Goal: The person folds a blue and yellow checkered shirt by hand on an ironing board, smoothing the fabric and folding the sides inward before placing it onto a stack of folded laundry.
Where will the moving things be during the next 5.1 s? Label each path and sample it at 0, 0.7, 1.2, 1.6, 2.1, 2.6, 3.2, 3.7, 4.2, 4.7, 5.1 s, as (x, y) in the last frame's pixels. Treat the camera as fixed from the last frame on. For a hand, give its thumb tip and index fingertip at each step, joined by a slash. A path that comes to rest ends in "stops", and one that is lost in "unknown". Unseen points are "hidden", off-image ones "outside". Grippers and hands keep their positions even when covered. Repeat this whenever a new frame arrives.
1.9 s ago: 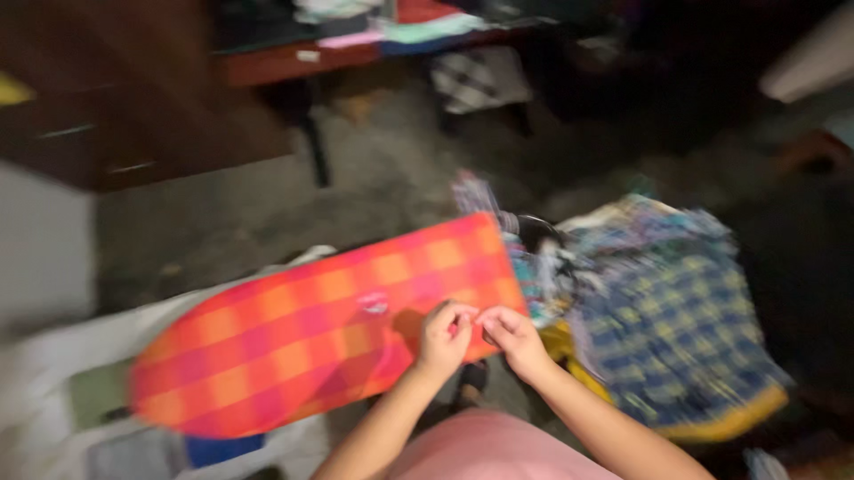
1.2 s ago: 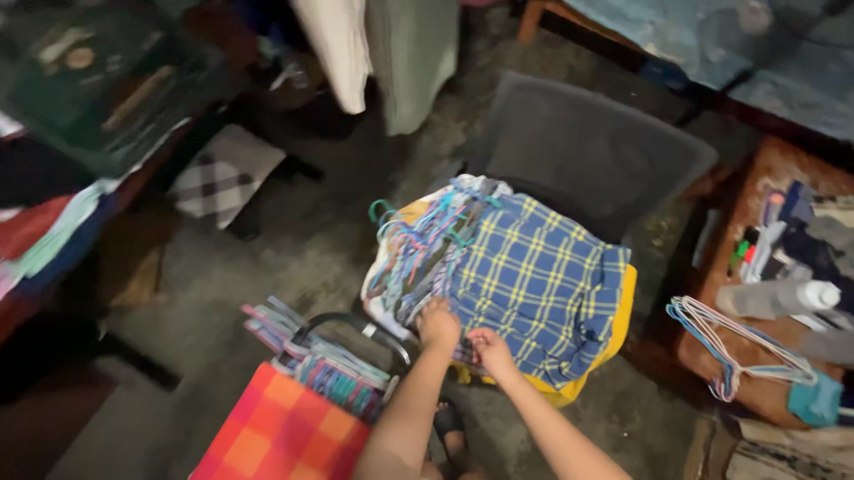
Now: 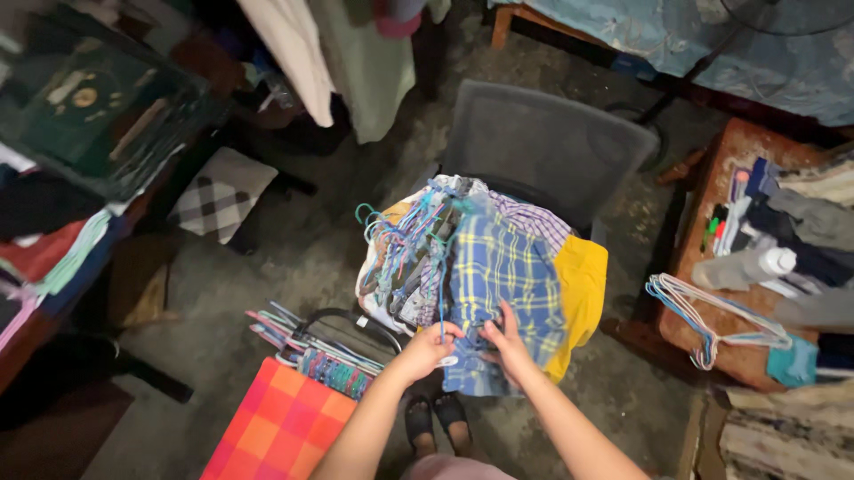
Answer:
blue and yellow checkered garment: (504, 296) outside outside outside outside stops
blue wire hanger: (443, 276) (238, 366) hidden hidden hidden hidden (381, 291) hidden hidden hidden hidden
teal clothespin: (467, 207) (221, 344) (283, 418) (302, 441) (312, 425) (375, 341) (404, 329) hidden hidden hidden hidden
white clothespin: (448, 361) outside outside outside outside outside (317, 418) (381, 370) (398, 321) (404, 321) hidden
left hand: (455, 348)/(462, 336) outside outside outside outside outside (303, 412)/(298, 402) (387, 380)/(368, 358) (374, 380)/(345, 362) (329, 404)/(318, 394) (275, 456)/(267, 446)
right hand: (490, 325)/(504, 308) (292, 450)/(303, 427) outside (303, 450)/(294, 429) (315, 434)/(302, 428) (371, 332)/(361, 326) (403, 340)/(407, 321) (389, 373)/(384, 363) (400, 320)/(411, 308) (405, 317)/(414, 305) (392, 344)/(406, 322)

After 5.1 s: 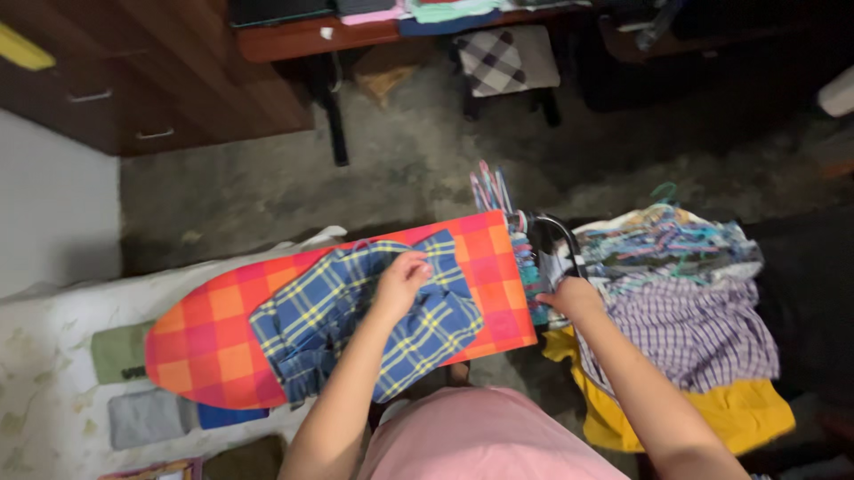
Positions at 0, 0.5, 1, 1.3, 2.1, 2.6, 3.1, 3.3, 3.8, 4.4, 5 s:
blue and yellow checkered garment: (360, 320) (371, 326) (351, 330) (365, 326) (381, 312) (381, 312) (381, 312) (381, 312) (385, 316) (377, 302) (396, 313)
blue wire hanger: hidden hidden hidden (384, 200) (477, 229) (670, 119) (530, 178) (521, 193) stops
left hand: (427, 269)/(425, 258) (350, 328)/(332, 316) (369, 384)/(382, 379) (338, 357)/(341, 351) (447, 266)/(450, 218) (485, 212)/(467, 175) (439, 243)/(439, 225) (432, 249)/(434, 237) (334, 323)/(320, 312) (326, 341)/(303, 331) (296, 288)/(293, 284)
right hand: (540, 297)/(562, 296) (374, 294)/(383, 288) (374, 271)/(380, 272) (441, 200)/(437, 208) (578, 321)/(560, 275) (642, 229)/(637, 213) (560, 213)/(557, 209) (556, 211)/(554, 209) (477, 263)/(476, 259) (474, 258)/(464, 238) (464, 240)/(458, 218)

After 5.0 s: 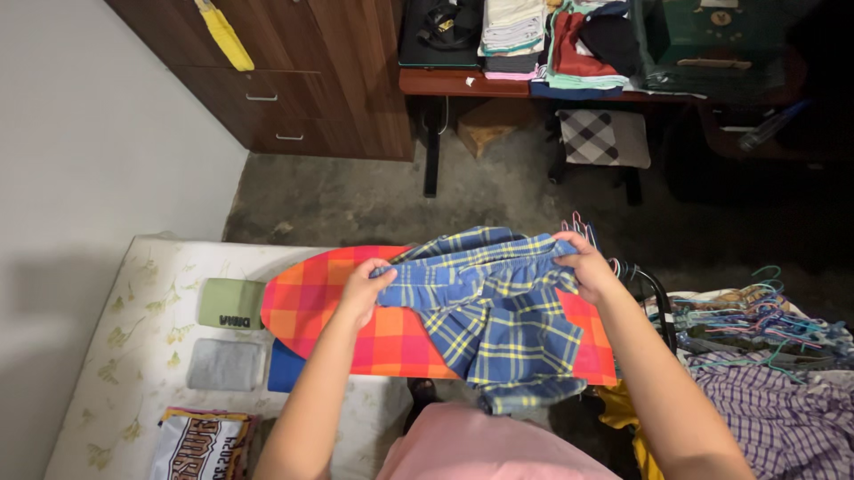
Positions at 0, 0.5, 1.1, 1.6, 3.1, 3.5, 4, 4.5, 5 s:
blue and yellow checkered garment: (491, 307) (466, 300) (463, 308) (488, 317) (472, 314) (471, 308) (469, 317) (481, 314) (473, 314)
left hand: (396, 271)/(393, 268) (396, 362)/(406, 348) (414, 371)/(415, 331) (463, 325)/(446, 276) (388, 297)/(398, 288) (463, 317)/(471, 311) (459, 273)/(463, 263) (482, 326)/(490, 283) (477, 303)/(488, 274)
right hand: (555, 261)/(553, 240) (564, 357)/(547, 335) (494, 316)/(490, 303) (480, 273)/(488, 268) (583, 312)/(580, 298) (513, 271)/(508, 257) (491, 302)/(481, 257) (524, 274)/(504, 261) (508, 253)/(502, 239)

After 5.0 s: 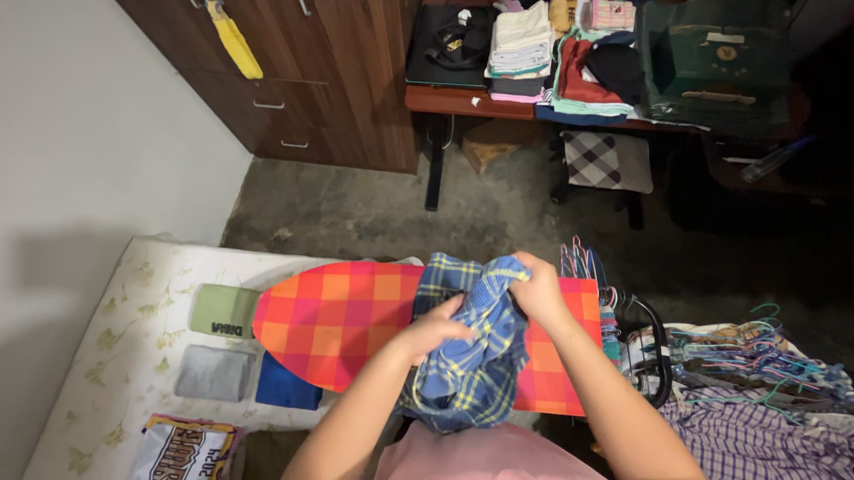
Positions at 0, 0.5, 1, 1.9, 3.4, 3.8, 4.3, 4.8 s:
blue and yellow checkered garment: (467, 344) (472, 342) (470, 342) (499, 326) (481, 336) stops
left hand: (472, 331)/(485, 301) (479, 339)/(467, 294) (471, 336)/(481, 309) (475, 326)/(484, 307) (475, 326)/(472, 304) (484, 331)/(494, 298) (448, 305)/(452, 288) (452, 339)/(441, 314)
right hand: (505, 280)/(500, 266) (498, 294)/(493, 277) (494, 317)/(487, 294) (528, 360)/(523, 326) (503, 341)/(503, 302) (525, 302)/(530, 291) (482, 356)/(478, 322) (491, 330)/(482, 305)

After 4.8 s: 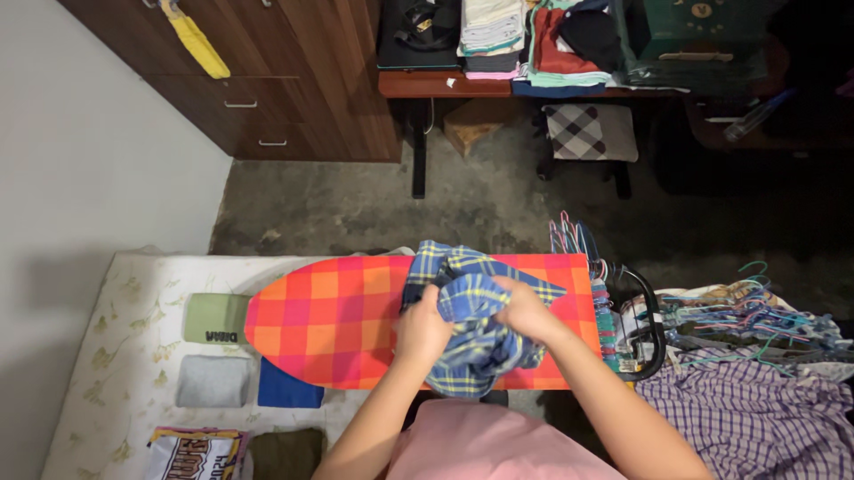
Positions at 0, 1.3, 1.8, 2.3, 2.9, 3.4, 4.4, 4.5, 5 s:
left hand: (447, 325)/(434, 301) (460, 351)/(481, 321) (457, 311)/(458, 297) (452, 308)/(453, 288) (476, 325)/(464, 299) (465, 343)/(451, 338) (443, 287)/(460, 288) (436, 284)/(440, 294) (479, 322)/(477, 308)
right hand: (485, 314)/(475, 290) (515, 302)/(512, 276) (474, 352)/(470, 329) (474, 335)/(478, 310) (507, 293)/(495, 295) (543, 272)/(527, 278) (484, 320)/(492, 315) (502, 308)/(503, 310) (514, 290)/(511, 294)

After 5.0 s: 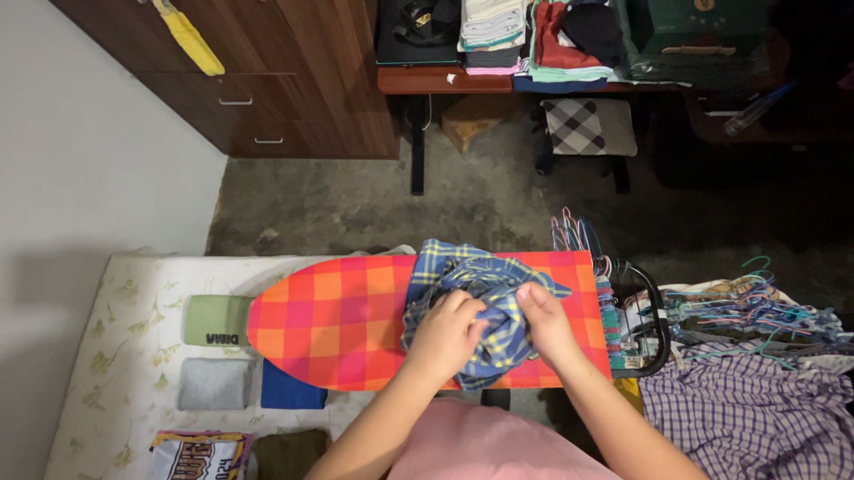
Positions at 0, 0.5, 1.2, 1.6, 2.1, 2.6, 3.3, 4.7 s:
blue and yellow checkered garment: (480, 309) (484, 316) (469, 301) (453, 308) (466, 288) (450, 313) (477, 317) (470, 314)
left hand: (485, 325)/(482, 311) (436, 294)/(426, 296) (413, 274)/(400, 271) (447, 379)/(435, 389) (355, 291)/(381, 270) (444, 321)/(458, 305) (479, 332)/(476, 322) (458, 318)/(470, 302)
right hand: (519, 291)/(515, 295) (556, 284)/(554, 287) (542, 260)/(525, 259) (469, 347)/(479, 301) (576, 281)/(551, 267) (494, 332)/(502, 295) (494, 300)/(481, 303) (499, 330)/(500, 310)

